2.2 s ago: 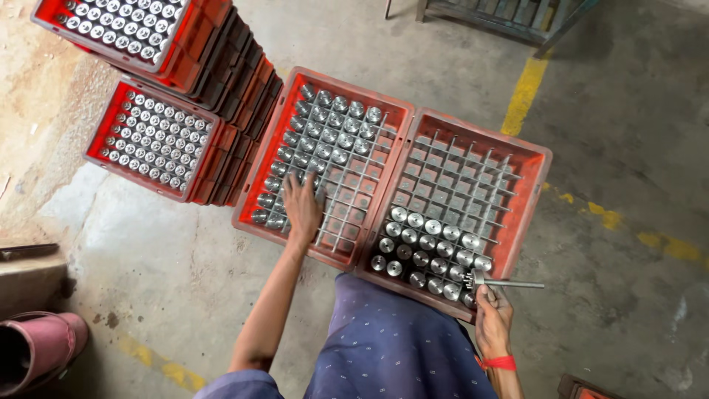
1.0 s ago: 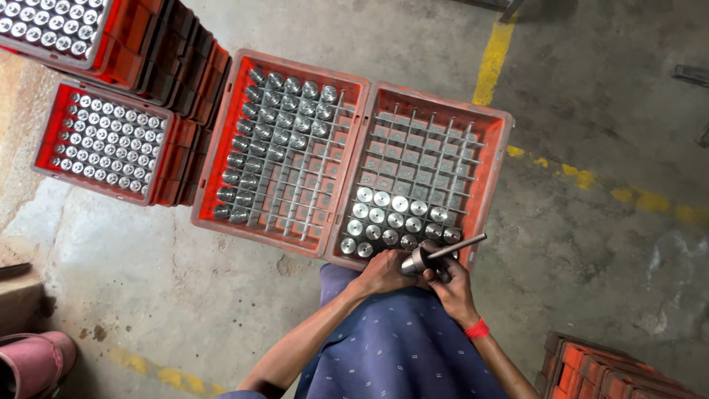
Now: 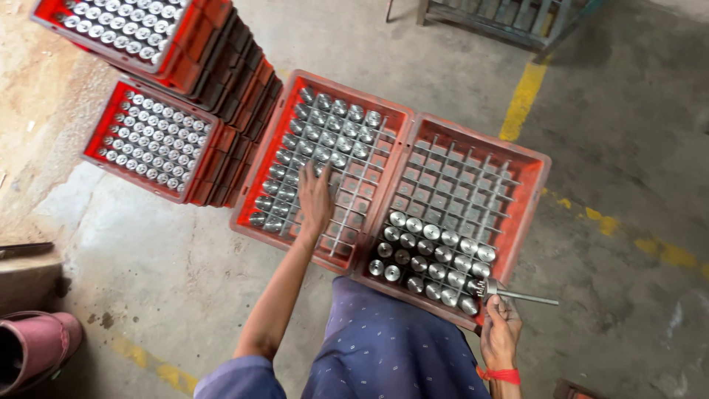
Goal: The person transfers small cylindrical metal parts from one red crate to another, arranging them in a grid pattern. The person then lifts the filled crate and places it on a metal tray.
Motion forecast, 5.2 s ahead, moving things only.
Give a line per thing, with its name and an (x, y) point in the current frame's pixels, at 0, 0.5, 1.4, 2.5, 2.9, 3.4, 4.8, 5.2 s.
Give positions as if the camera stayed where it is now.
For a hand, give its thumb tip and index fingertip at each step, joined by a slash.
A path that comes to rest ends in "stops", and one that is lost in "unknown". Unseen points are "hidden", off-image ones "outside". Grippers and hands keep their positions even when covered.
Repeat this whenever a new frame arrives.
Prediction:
metal gauge tool with long rod handle: (494, 290) (462, 278) (457, 283) (466, 281) (449, 273) (439, 272) (478, 290) (469, 293)
cylindrical metal part: (319, 170) (301, 178) (436, 292) (402, 199) stops
cylindrical metal part: (338, 160) (338, 160) (338, 160) (337, 156) (345, 194) (411, 283) (420, 206) (420, 206)
left hand: (335, 181)/(328, 162) (325, 187)/(307, 174) (440, 312)/(439, 291) (349, 164)/(339, 144) (370, 201)/(369, 203) (422, 300)/(425, 279) (334, 166)/(330, 145) (327, 165)/(312, 146)
right hand: (492, 298)/(494, 288) (457, 287)/(461, 272) (455, 299)/(455, 276) (462, 290)/(466, 274) (441, 284)/(446, 266) (435, 285)/(439, 260) (472, 299)/(478, 283) (465, 300)/(469, 285)

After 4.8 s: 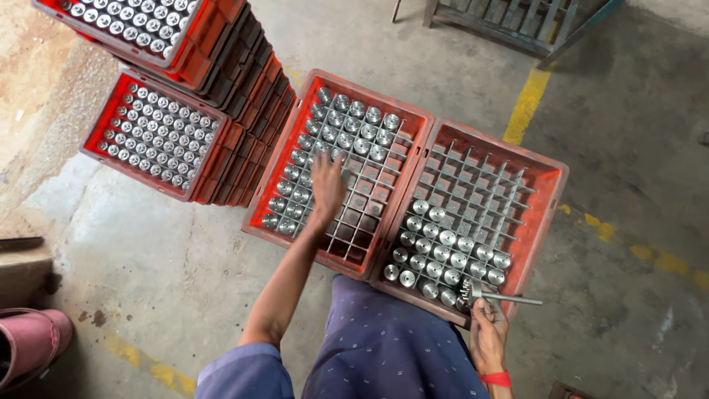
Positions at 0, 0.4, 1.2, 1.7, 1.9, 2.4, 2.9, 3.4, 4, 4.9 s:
metal gauge tool with long rod handle: (483, 293) (475, 296) (460, 286) (515, 290) (513, 305) (491, 303) (469, 294) (451, 273) (498, 270) (497, 294)
cylindrical metal part: (338, 156) (334, 160) (444, 297) (443, 220) (451, 221) stops
cylindrical metal part: (378, 153) (378, 153) (378, 153) (378, 153) (378, 153) (378, 153) (373, 183) (426, 279) (461, 231) (465, 227)
left hand: (346, 171)/(343, 150) (342, 171)/(328, 151) (443, 312)/(445, 284) (418, 230)/(441, 210) (425, 224)/(432, 212) (372, 168)/(365, 148) (391, 181)/(388, 175) (430, 289)/(428, 273) (454, 250)/(459, 227) (360, 154)/(353, 135)
right hand: (477, 301)/(482, 286) (471, 303)/(474, 288) (458, 301)/(459, 278) (510, 305)/(516, 287) (514, 315)/(512, 298) (489, 312)/(486, 286) (464, 301)/(468, 283) (441, 287)/(449, 260) (492, 278)/(500, 265) (502, 271)/(482, 274)

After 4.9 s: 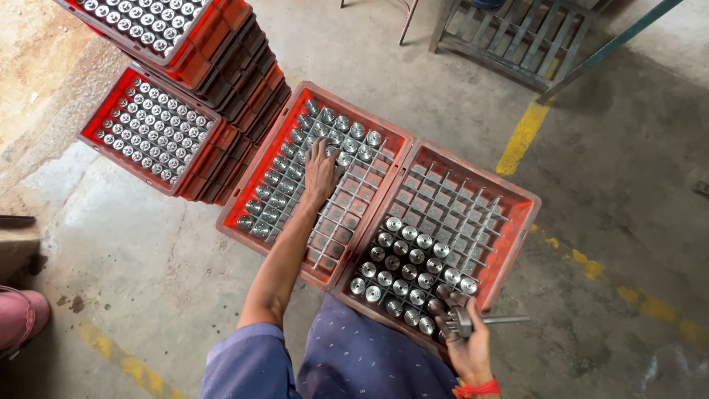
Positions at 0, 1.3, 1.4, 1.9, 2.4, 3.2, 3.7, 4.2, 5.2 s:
metal gauge tool with long rod handle: (468, 321) (442, 317) (444, 317) (491, 320) (478, 324) (450, 324) (435, 304) (494, 315) (462, 325)
cylindrical metal part: (342, 160) (420, 321) (423, 321) (434, 279) (459, 259) stops
cylindrical metal part: (328, 153) (328, 153) (328, 153) (328, 153) (328, 153) (326, 179) (415, 307) (444, 277) (476, 269)
left hand: (347, 167)/(342, 148) (420, 342)/(422, 315) (424, 343)/(425, 318) (432, 302)/(436, 271) (414, 242)/(427, 234) (348, 193)/(338, 184) (416, 326)/(418, 306) (436, 297)/(444, 269) (372, 161)/(366, 140)
right hand: (475, 299)/(454, 299) (441, 293)/(440, 284) (445, 294)/(444, 285) (497, 300)/(497, 293) (485, 305)/(482, 298) (454, 305)/(449, 299) (438, 282)/(440, 275) (498, 297)/(499, 289) (470, 309)/(459, 308)

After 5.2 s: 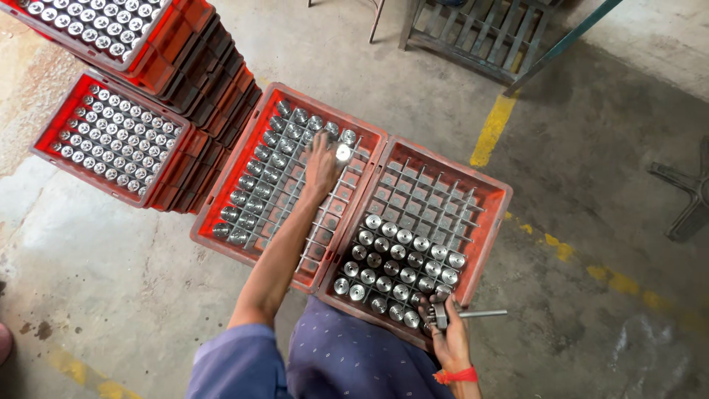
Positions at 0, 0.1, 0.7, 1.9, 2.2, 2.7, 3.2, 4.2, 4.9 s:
metal gauge tool with long rod handle: (445, 316) (445, 326) (419, 295) (436, 315) (437, 319) (423, 291) (419, 293) (430, 309) (422, 288)
cylindrical metal part: (343, 153) (333, 159) (395, 301) (379, 207) stops
cylindrical metal part: (348, 136) (348, 136) (348, 136) (348, 136) (348, 139) (385, 278) (394, 301) (385, 191) (385, 191)
cylindrical metal part: (325, 147) (325, 147) (325, 147) (325, 147) (325, 147) (325, 147) (325, 147) (323, 147) (388, 285)
left hand: (347, 161)/(341, 140) (342, 173)/(331, 153) (399, 318)/(402, 293) (340, 157)/(340, 138) (353, 145)/(342, 126) (392, 290)/(392, 272) (401, 322)/(397, 292) (331, 155)/(321, 135) (390, 295)/(392, 274)
right hand: (452, 300)/(442, 300) (451, 306)/(443, 303) (421, 273)/(420, 267) (438, 296)/(438, 289) (438, 302)/(438, 294) (424, 272)/(424, 266) (419, 275)/(418, 269) (430, 292)/(430, 285) (422, 271)/(422, 265)

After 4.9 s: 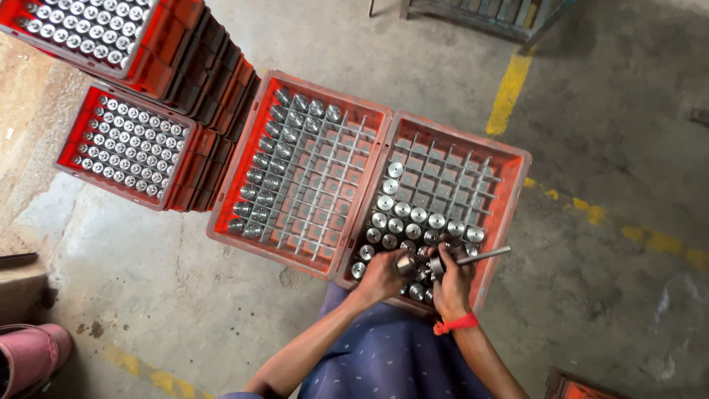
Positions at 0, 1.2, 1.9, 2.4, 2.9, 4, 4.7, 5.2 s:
metal gauge tool with long rod handle: (442, 265) (454, 279) (457, 295) (444, 273) (435, 282) (469, 276) (461, 297) (444, 269)
cylindrical metal part: (407, 265) (401, 152) stops
cylindrical metal part: (312, 125) (312, 125) (301, 150) (417, 278) (417, 285) (406, 134) stops
cylindrical metal part: (333, 113) (333, 113) (333, 113) (333, 113) (333, 113) (333, 113) (318, 133) (418, 277)
left hand: (410, 274)/(411, 253) (370, 153)/(378, 143) (318, 161)/(299, 145) (423, 294)/(424, 266) (420, 304)/(416, 287) (383, 151)/(392, 138) (329, 146)/(313, 133) (422, 291)/(425, 270)
right hand: (441, 248)/(441, 242) (454, 263)/(452, 256) (456, 279)/(454, 271) (443, 255)/(444, 248) (433, 259)/(433, 252) (470, 260)/(469, 253) (461, 282)/(460, 274) (445, 250)/(444, 243)

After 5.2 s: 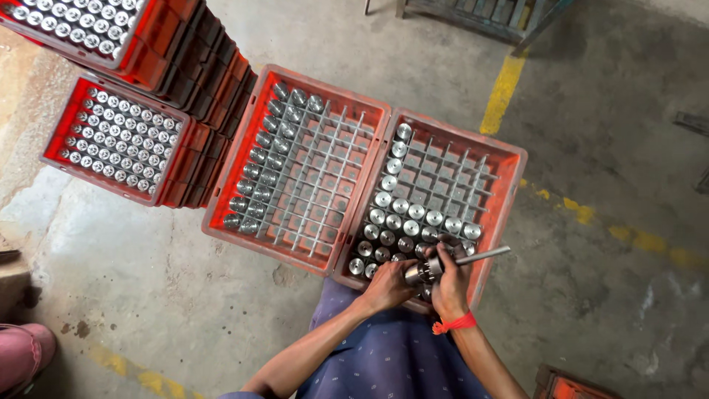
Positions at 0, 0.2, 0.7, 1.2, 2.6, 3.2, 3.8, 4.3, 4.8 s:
metal gauge tool with long rod handle: (440, 266) (431, 278) (467, 269) (460, 285) (429, 276) (463, 269) (457, 274) (436, 275) (433, 270)
cylindrical metal part: (414, 274) (414, 284) (400, 199) (405, 188) stops
cylindrical metal part: (315, 103) (315, 103) (315, 103) (315, 103) (414, 281) (419, 195) stops
cylindrical metal part: hidden hidden hidden hidden hidden hidden (246, 200) (317, 210) (416, 273)
left hand: (417, 288)/(420, 267) (420, 301)/(418, 281) (394, 214)/(406, 195) (332, 145)/(334, 132) (419, 302)/(412, 281) (402, 206)/(431, 190) (264, 214)/(253, 199) (343, 212)/(338, 210) (419, 285)/(422, 263)
right hand: (440, 248)/(440, 240) (428, 257)/(427, 251) (468, 254)/(468, 247) (459, 270)/(458, 262) (425, 258)/(425, 251) (462, 255)/(463, 249) (455, 258)/(455, 251) (433, 259)/(431, 250) (433, 251)/(433, 244)

